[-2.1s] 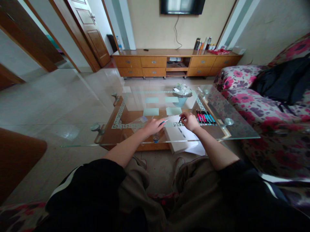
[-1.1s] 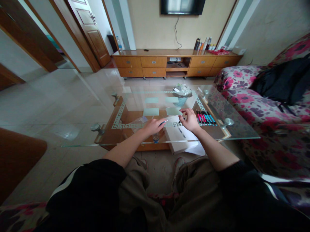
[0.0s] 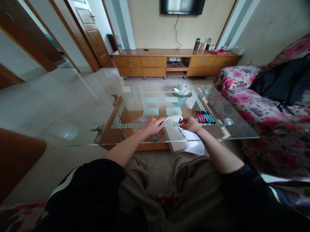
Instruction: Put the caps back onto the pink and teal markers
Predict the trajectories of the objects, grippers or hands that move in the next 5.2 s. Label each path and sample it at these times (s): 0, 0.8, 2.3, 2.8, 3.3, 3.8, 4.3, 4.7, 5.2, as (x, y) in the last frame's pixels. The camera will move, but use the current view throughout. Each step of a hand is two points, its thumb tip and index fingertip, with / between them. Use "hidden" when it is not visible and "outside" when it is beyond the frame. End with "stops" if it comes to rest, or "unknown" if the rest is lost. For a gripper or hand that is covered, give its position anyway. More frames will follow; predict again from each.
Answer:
teal marker body: (162, 122) (162, 123) (162, 123) (162, 123) (161, 121) (165, 122) (167, 120) (167, 123) (166, 127)
right hand: (181, 127)/(180, 125) (182, 124)/(184, 126) (173, 117)/(170, 115) (172, 127)/(170, 126) (173, 122)/(172, 123) (168, 125)/(163, 121) (169, 122)/(165, 118) (168, 125)/(164, 122) (169, 132)/(165, 132)

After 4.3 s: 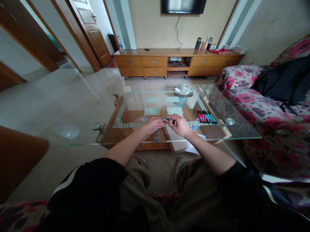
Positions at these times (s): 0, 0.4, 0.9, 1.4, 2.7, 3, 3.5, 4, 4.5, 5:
teal marker body: (167, 120) (168, 123) (167, 127) (167, 127) (167, 127) (167, 127) (167, 127) (167, 127) (167, 128) (167, 125)
left hand: (164, 120)/(164, 120) (162, 120)/(164, 118) (164, 127)/(166, 125) (163, 124)/(165, 121) (163, 125)/(164, 126) (164, 126)/(164, 127) (163, 126)/(164, 127) (163, 125)/(165, 124) (163, 123)/(165, 123) (163, 120)/(164, 121)
right hand: (170, 122)/(165, 118) (169, 125)/(165, 122) (169, 132)/(165, 132) (176, 117)/(174, 115) (188, 115)/(185, 114) (182, 117)/(179, 115) (169, 130)/(165, 125) (170, 133)/(164, 124) (168, 133)/(162, 126) (167, 132)/(165, 120)

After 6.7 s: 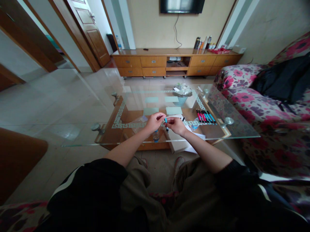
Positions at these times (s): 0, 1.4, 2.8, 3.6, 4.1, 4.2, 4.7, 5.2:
teal marker body: (166, 124) (167, 118) (163, 116) (166, 120) (167, 121) (167, 120) stops
left hand: (166, 116)/(166, 118) (168, 122)/(168, 120) (165, 119)/(164, 117) (166, 123)/(167, 121) (166, 124)/(169, 121) (167, 124)/(169, 121) (167, 123)/(168, 123) (169, 124)/(169, 124)
right hand: (163, 125)/(163, 123) (170, 115)/(170, 113) (173, 133)/(172, 126) (175, 112)/(176, 112) (173, 113)/(172, 115) (172, 114)/(174, 112) (175, 110)/(175, 114) (176, 110)/(175, 114)

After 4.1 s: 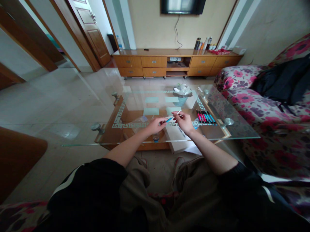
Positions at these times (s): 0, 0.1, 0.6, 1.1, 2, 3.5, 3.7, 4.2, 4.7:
white ink refill: (177, 114) (177, 113) (177, 113) (174, 114) (174, 115) (169, 114) stops
right hand: (174, 113)/(172, 115) (173, 114)/(174, 112) (176, 111)/(175, 114) (176, 110)/(175, 114) (174, 112)/(174, 116) (182, 124)/(183, 125) (181, 125)/(182, 125) (181, 127)/(182, 125) (185, 120)/(186, 120)

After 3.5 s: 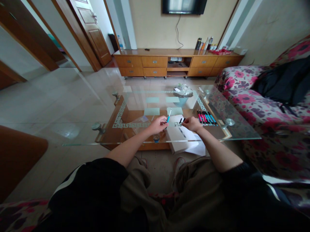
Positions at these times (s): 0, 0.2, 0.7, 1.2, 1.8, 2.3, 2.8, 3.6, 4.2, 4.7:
white ink refill: (170, 113) (170, 114) (170, 114) (170, 113) (174, 117) stops
right hand: (183, 125)/(184, 125) (181, 125)/(183, 125) (181, 127)/(183, 126) (186, 120)/(187, 120) (182, 111)/(183, 111) (180, 112)/(181, 112) (178, 114)/(180, 113) (176, 116)/(178, 113) (182, 111)/(182, 111) (182, 120)/(181, 119)

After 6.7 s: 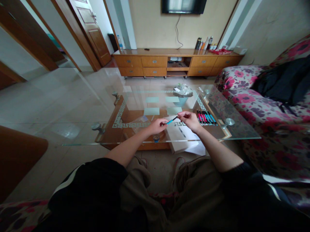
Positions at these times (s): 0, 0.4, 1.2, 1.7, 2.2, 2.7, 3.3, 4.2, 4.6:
right hand: (178, 116)/(178, 115) (177, 117)/(177, 118) (176, 119)/(178, 124) (175, 123)/(176, 122) (176, 121)/(176, 124) (174, 122)/(175, 123) (174, 122)/(175, 124) (186, 114)/(185, 113) (185, 120)/(185, 118)

